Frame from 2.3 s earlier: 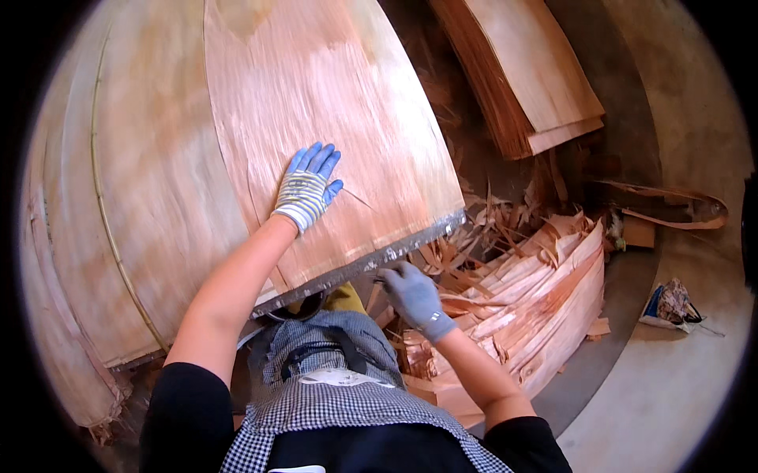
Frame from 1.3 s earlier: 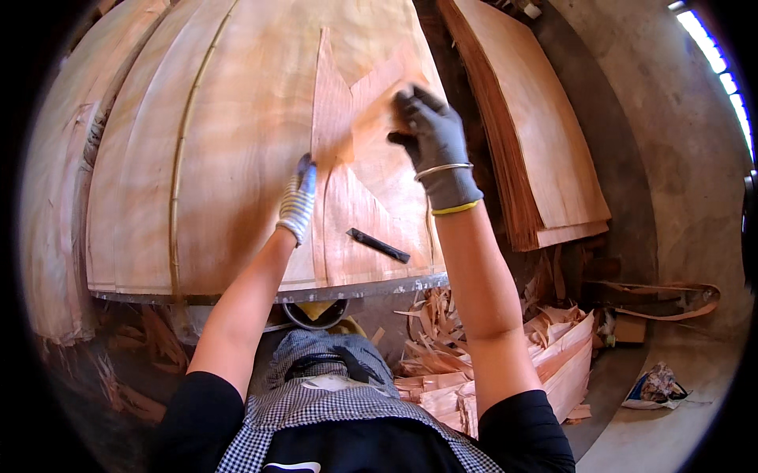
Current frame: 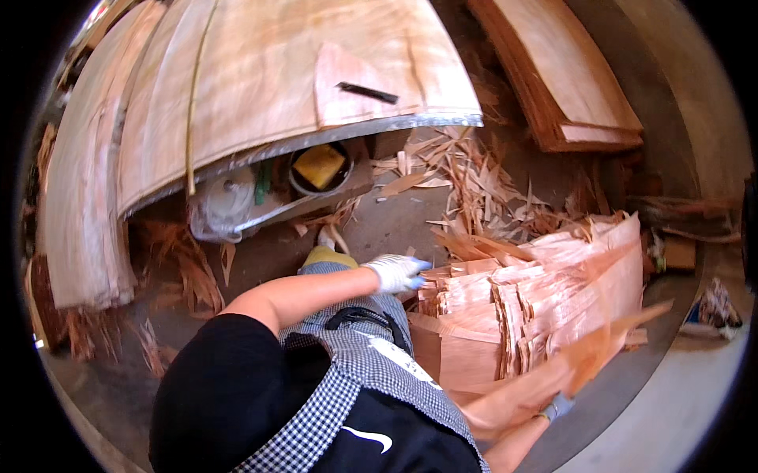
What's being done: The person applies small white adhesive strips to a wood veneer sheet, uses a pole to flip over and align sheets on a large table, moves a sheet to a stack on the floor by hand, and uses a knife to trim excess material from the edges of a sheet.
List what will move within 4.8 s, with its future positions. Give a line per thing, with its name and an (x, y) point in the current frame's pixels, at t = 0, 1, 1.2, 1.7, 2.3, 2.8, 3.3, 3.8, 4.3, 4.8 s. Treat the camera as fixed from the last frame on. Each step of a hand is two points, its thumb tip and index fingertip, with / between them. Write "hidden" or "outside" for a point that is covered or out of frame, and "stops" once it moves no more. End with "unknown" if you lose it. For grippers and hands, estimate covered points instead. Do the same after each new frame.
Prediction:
white adhesive tape strip: hidden (308, 232) (231, 243) (318, 209) (251, 205) (317, 191) (342, 209) (533, 183) (397, 147) (482, 101)
left hand: (422, 283)/(428, 265) (287, 248)/(290, 244) (286, 259)/(294, 250) (295, 230)/(291, 231) (308, 205)/(306, 206) (324, 211)/(326, 200) (330, 212)/(327, 190) (351, 201)/(341, 173) (402, 141)/(398, 152) (333, 72)/(323, 58)
right hand: (565, 388)/(566, 393) (317, 246)/(312, 224) (299, 261)/(295, 249) (351, 221)/(342, 203) (320, 209)/(317, 201) (319, 181)/(318, 192) (337, 188)/(340, 181) (513, 196)/(514, 195) (406, 136)/(396, 133) (466, 57)/(464, 61)

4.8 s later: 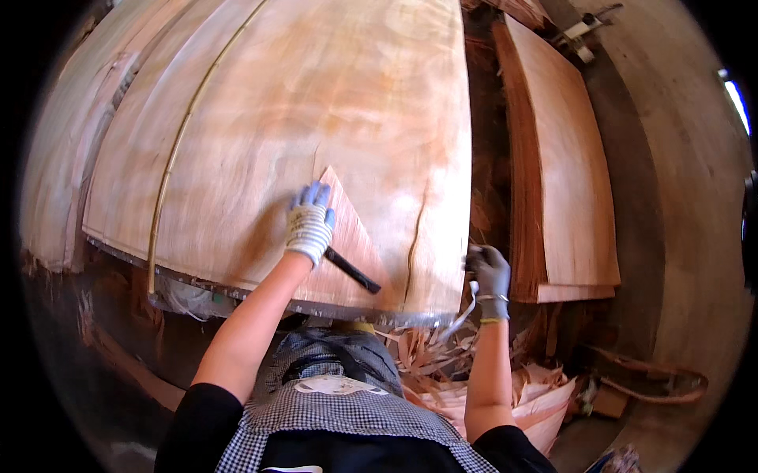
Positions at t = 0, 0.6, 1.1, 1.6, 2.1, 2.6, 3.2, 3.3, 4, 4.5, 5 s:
black utility knife: (351, 270) (351, 270) (351, 270) (351, 270) (351, 270) (351, 270) (351, 270) (351, 270) (351, 270) (355, 265) (353, 339)
long bamboo pole: (184, 124) (184, 124) (184, 124) (184, 124) (184, 124) (184, 124) (184, 124) (184, 124) (184, 124) (158, 198) (293, 214)
white adhesive tape strip: (468, 307) (346, 188) (324, 231) (450, 334) (401, 312) (414, 326) (332, 308) (315, 315) (371, 319) hidden hidden
left hand: (329, 211)/(325, 186) (330, 199)/(324, 176) (281, 210)/(277, 191) (322, 243)/(315, 223) (380, 285)/(383, 264) (387, 306)/(389, 280) (279, 283)/(269, 259) (296, 295)/(299, 269) (187, 276)/(176, 253) (184, 274)/(180, 268) (329, 394)/(324, 380)
right hand: (479, 250)/(475, 250) (362, 187)/(371, 188) (332, 235)/(338, 239) (413, 334)/(417, 333) (398, 271)/(401, 269) (401, 293)/(400, 292) (317, 280)/(322, 277) (316, 273)/(321, 271) (344, 299)/(347, 304) (369, 277)/(372, 269) (340, 337)/(339, 324)

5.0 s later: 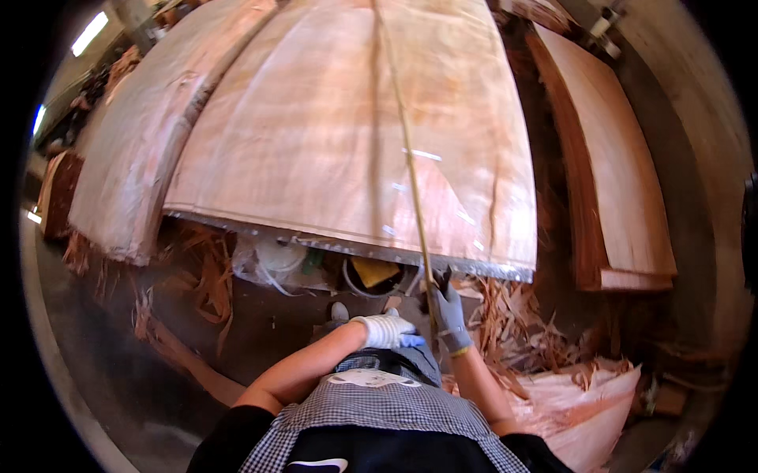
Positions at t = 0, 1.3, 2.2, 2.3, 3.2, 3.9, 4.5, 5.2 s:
black utility knife: (444, 281) hidden (472, 293) (524, 294) (670, 295) (689, 297) (686, 271) (669, 284)
long bamboo pole: (407, 148) (240, 192) (459, 255) (509, 259) hidden hidden hidden hidden
large pale veneer sheet: (361, 112) (354, 92) (415, 102) (447, 105) (612, 164) (647, 190) (637, 184) (625, 190)
small pointed veneer scrap: hidden hidden hidden hidden (574, 229) (620, 253) (628, 252) (630, 258)
left hand: (418, 342)/(411, 335) (286, 179)/(283, 181) (303, 207)/(306, 207) (338, 206)/(341, 207) (582, 255)/(577, 260) (628, 269)/(624, 273) (626, 260)/(622, 268) (595, 275)/(586, 279)
right hand: (431, 284)/(429, 275) (312, 356)/(318, 353) (454, 291)/(444, 299) (504, 293)/(497, 299) (659, 296)/(657, 299) (681, 297)/(680, 300) (679, 271)/(680, 273) (664, 284)/(664, 286)

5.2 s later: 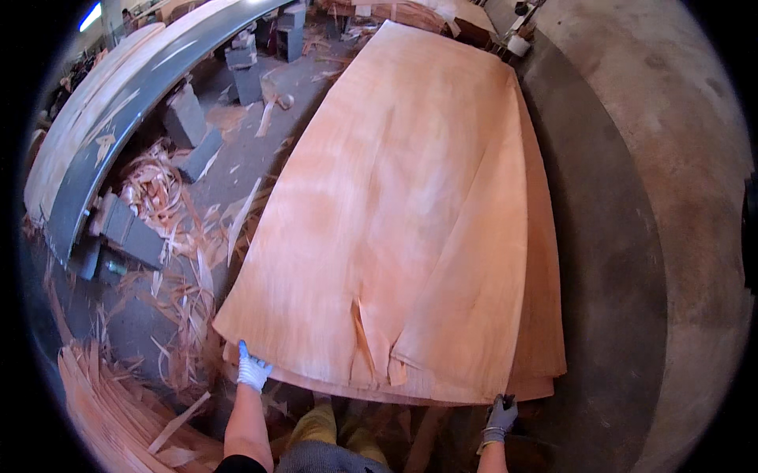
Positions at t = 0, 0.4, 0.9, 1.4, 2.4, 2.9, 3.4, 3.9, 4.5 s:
black utility knife: (508, 401) (500, 399) (510, 394) (516, 385) (498, 391) hidden hidden hidden (414, 374)
long bamboo pole: hidden hidden hidden hidden hidden (466, 371) (518, 400) (533, 293) (514, 283)
large pale veneer sheet: (397, 207) (387, 210) (386, 224) (381, 233) (370, 264) (397, 244) (407, 251) (396, 259) (396, 259)
small pointed veneer scrap: (372, 337) (370, 334) (362, 330) (379, 322) (371, 326) (377, 326) (369, 326) (361, 427) (366, 425)
left hand: (241, 342)/(256, 346) (231, 336)/(236, 334) (226, 336)/(235, 334) (245, 337)/(247, 340) (238, 335)/(241, 342) (390, 374)/(367, 349) (380, 373)/(364, 349) (335, 444)/(329, 442) (361, 357)/(361, 346)
right hand: (502, 395)/(503, 398) (493, 393)/(494, 397) (502, 387)/(501, 388) (508, 383)/(517, 378) (495, 391)/(502, 385) (434, 430)/(440, 428) (498, 438)/(504, 440) (494, 436)/(496, 435) (405, 379)/(413, 371)

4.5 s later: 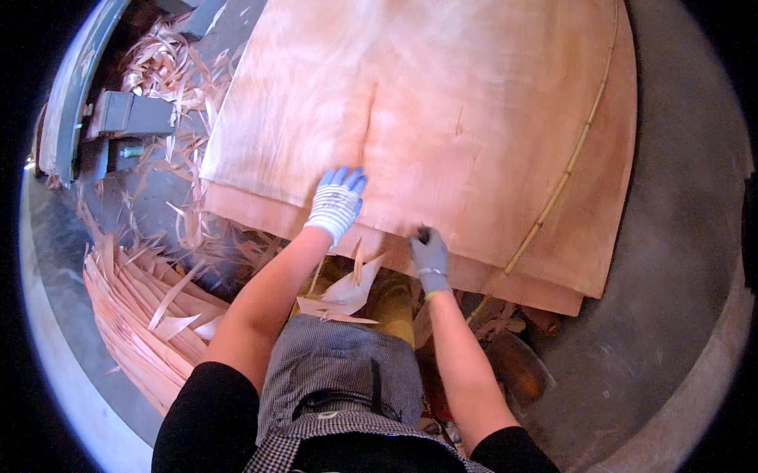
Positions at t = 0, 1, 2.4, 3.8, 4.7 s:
black utility knife: (424, 234) (470, 307) (203, 226) (69, 170) (59, 153)
long bamboo pole: (577, 154) (565, 156) (290, 7) hidden hidden
small pointed veneer scrap: (347, 291) (357, 278) hidden hidden hidden
left hand: (357, 201)/(360, 186) (336, 295)/(349, 278) (189, 288)/(194, 278) (52, 211)/(56, 209) (53, 153)/(57, 144)
right hand: (411, 238)/(425, 230) (464, 309)/(469, 300) (178, 143)/(185, 155) (65, 161)/(67, 159) (58, 148)/(60, 148)

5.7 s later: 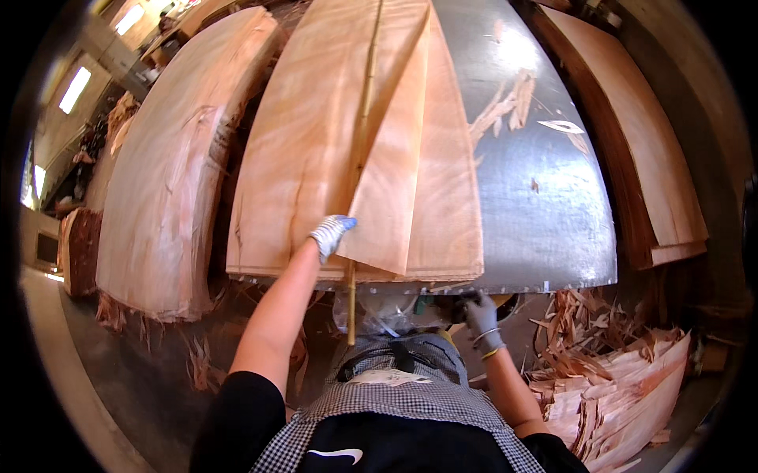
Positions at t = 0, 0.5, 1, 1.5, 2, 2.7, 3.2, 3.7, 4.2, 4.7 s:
black utility knife: hidden hidden (276, 227) (555, 224) (602, 315) (620, 238) hidden hidden hidden hidden
long bamboo pole: (365, 124) (365, 169) (332, 145) (550, 208) hidden hidden (582, 281) (616, 279) (625, 183) (446, 157)
large veneer sheet with dark split: (343, 130) (315, 146) (267, 147) (320, 126) (408, 139) (430, 105) (468, 126) (482, 130) (488, 114) (488, 114)
left hand: (361, 218)/(360, 221) (267, 228)/(271, 229) (232, 264)/(255, 266) (265, 291)/(279, 277) (300, 332)/(311, 319) (342, 242)/(349, 245) (485, 275)/(476, 246) (485, 282)/(476, 250) (494, 275)/(493, 256) (463, 234)/(459, 232)
right hand: (465, 303)/(462, 296) (356, 296)/(355, 292) (266, 227)/(270, 243) (534, 223)/(540, 234) (589, 308)/(591, 311) (617, 247)/(620, 254) (576, 316)/(577, 320) (612, 308)/(615, 310) (610, 342)/(614, 344) (478, 318)/(485, 301)

